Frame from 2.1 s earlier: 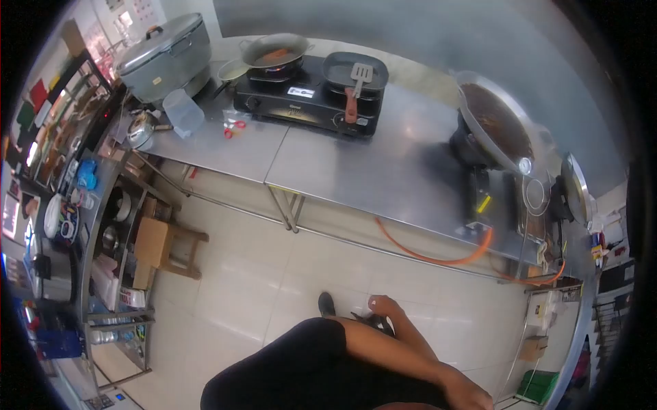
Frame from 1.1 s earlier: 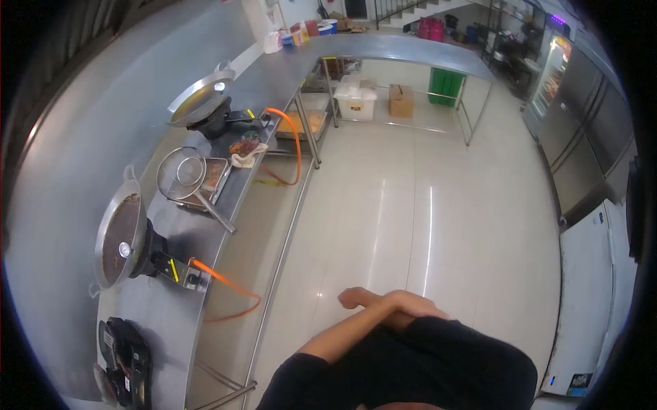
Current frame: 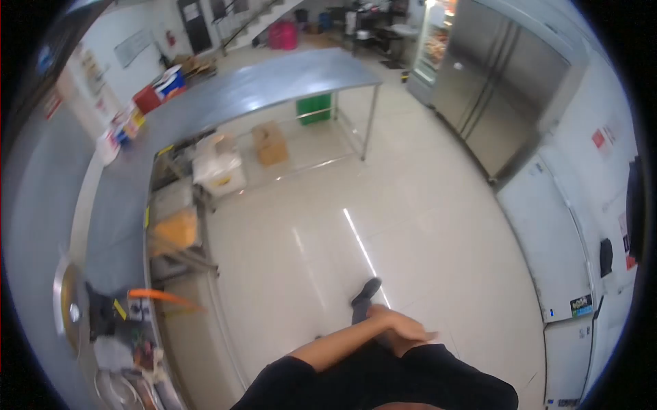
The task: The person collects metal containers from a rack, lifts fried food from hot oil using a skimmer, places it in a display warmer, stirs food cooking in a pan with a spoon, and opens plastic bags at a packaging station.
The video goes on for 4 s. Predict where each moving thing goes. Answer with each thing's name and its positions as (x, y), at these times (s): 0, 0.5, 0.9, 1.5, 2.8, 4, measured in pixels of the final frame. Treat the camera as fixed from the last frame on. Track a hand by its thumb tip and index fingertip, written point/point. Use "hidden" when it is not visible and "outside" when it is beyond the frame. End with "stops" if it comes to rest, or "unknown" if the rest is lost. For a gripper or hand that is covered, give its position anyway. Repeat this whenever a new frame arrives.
left hand: (435, 336)/(417, 345) (326, 232)/(325, 243) (339, 190)/(337, 194) (399, 108)/(395, 111) (380, 53)/(379, 56) (382, 20)/(383, 22)
right hand: (371, 317)/(372, 319) (398, 212)/(398, 215) (414, 174)/(415, 177) (438, 137)/(437, 139) (409, 52)/(410, 54) (389, 13)/(389, 13)

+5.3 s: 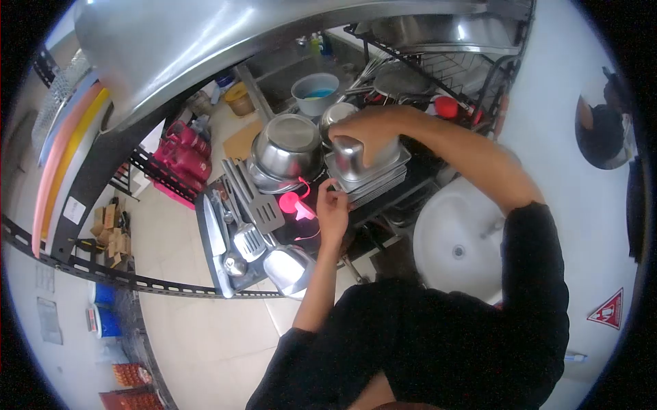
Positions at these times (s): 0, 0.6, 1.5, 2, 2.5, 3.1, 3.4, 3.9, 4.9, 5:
deep steel food pans, nested: (362, 154) (354, 105) (364, 151) (362, 148) (323, 135) (325, 152) (315, 147) (256, 152) (368, 149) (368, 149)
small rectangular steel food pan: hidden hidden hidden hidden (372, 161) (374, 162) (374, 145) (386, 116) (518, 186) (520, 190)
left hand: (346, 194)/(337, 181) (353, 191)/(341, 181) (324, 171)/(339, 171) (335, 168)/(340, 168) (307, 166)/(311, 160) (314, 175)/(317, 165) (312, 173)/(314, 164) (273, 169)/(281, 158) (335, 173)/(327, 169) (358, 162)/(354, 158)
right hand: (371, 161)/(338, 142) (383, 115)/(338, 71) (369, 154)/(335, 126) (398, 135)/(394, 125) (409, 153)/(404, 147) (399, 156)/(397, 158) (400, 141)/(394, 148) (440, 120)/(429, 125) (532, 209)/(530, 208) (535, 214)/(531, 211)

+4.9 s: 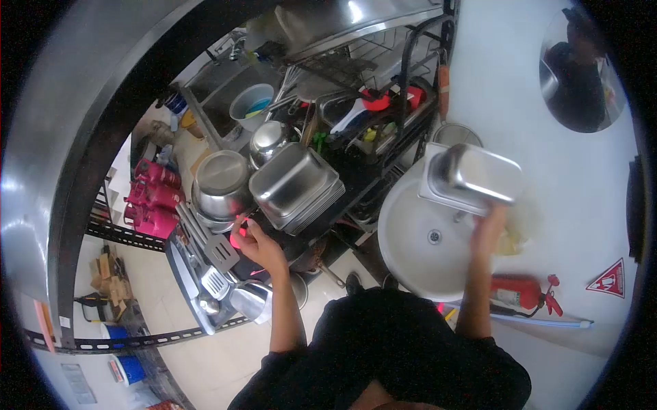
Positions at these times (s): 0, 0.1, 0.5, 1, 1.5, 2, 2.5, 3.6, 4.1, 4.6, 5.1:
small rectangular steel food pan: (472, 178) (477, 181) (471, 205) (460, 221) (448, 228) (430, 234) (391, 315) outside outside outside hidden
black ladle spoon: hidden hidden hidden hidden hidden (360, 102) (270, 396) hidden hidden hidden hidden
left hand: (254, 217)/(248, 213) (266, 207)/(263, 202) (370, 123)/(361, 116) (376, 125)/(371, 109) (386, 108)/(384, 101) (356, 113)/(356, 98) (259, 401)/(290, 400) unknown
right hand: (496, 199)/(494, 196) (502, 202)/(497, 198) (510, 215)/(498, 218) (498, 225)/(490, 233) (484, 224)/(477, 233) (466, 226)/(461, 232) (430, 291)/(429, 296) outside outside outside unknown

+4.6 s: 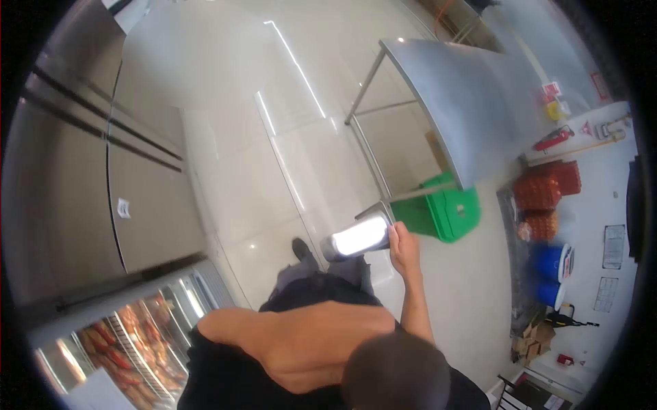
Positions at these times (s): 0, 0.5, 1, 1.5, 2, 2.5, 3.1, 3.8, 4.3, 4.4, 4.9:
small rectangular steel food pan: (359, 235) (338, 80) outside outside outside outside outside outside stops
black ladle spoon: (395, 371) (310, 10) outside outside outside outside outside outside outside outside outside
left hand: (287, 319)/(295, 316) outside/(325, 5) outside outside outside outside outside outside outside outside outside
right hand: (388, 227)/(390, 235) (351, 67)/(353, 75) outside outside outside outside outside outside outside outside outside

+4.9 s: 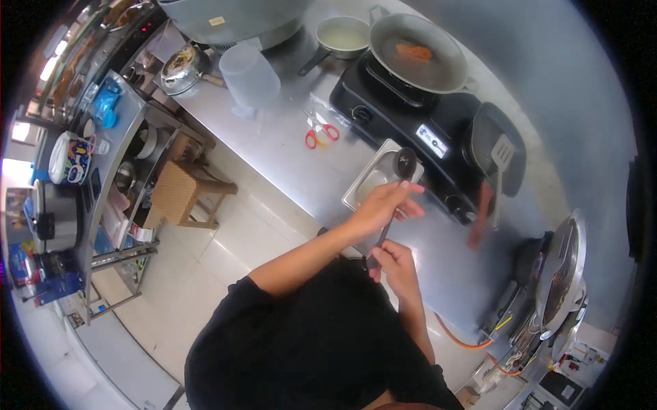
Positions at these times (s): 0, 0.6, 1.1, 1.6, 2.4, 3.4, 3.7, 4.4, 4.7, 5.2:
black ladle spoon: (392, 205) (376, 190) (376, 190) (376, 190) (376, 190) hidden hidden hidden hidden hidden
clear plastic bag: (323, 121) (328, 121) (294, 80) (261, 146) (268, 306) outside outside (137, 400) (107, 376) (69, 325)
left hand: (404, 183)/(415, 194) (322, 112)/(325, 102) (290, 74)/(289, 69) (258, 132)/(251, 131) (263, 298)/(261, 294) outside outside (134, 402)/(135, 401) (102, 378)/(102, 376) (105, 349)/(108, 350)
right hand: (376, 250)/(371, 258) (402, 222)/(393, 227) (417, 234)/(412, 236) (408, 252)/(404, 253) (333, 333)/(334, 325) outside outside (132, 401)/(134, 399) (101, 373)/(103, 372) (66, 323)/(68, 323)

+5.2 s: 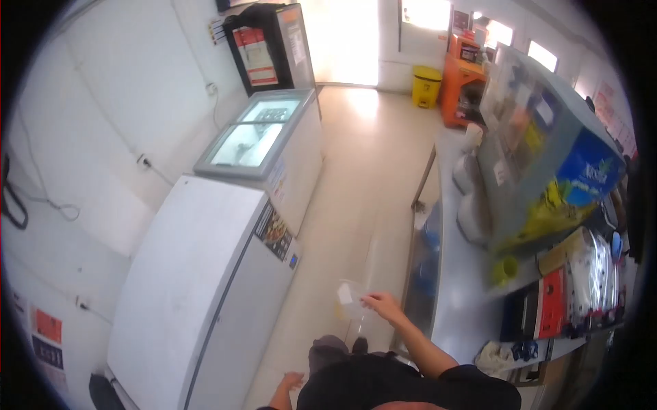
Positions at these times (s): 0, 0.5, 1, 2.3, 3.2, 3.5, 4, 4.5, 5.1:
clear plastic bag: (350, 301) (346, 164) (384, 104) (418, 49) (428, 69) (425, 69) hidden hidden hidden
left hand: (304, 372)/(303, 377) (296, 226)/(293, 231) (332, 137)/(331, 141) (385, 79)/(382, 84) (394, 58)/(391, 63) (394, 56)/(391, 61) (399, 61)/(395, 65) (408, 77)/(406, 80) (410, 102)/(410, 103)
right hand: (365, 299)/(362, 301) (360, 165)/(357, 169) (390, 105)/(388, 107) (422, 50)/(421, 51) (430, 68)/(430, 69) (428, 67)/(427, 67) (413, 76)/(410, 78) (382, 74)/(379, 77) (384, 95)/(382, 98)

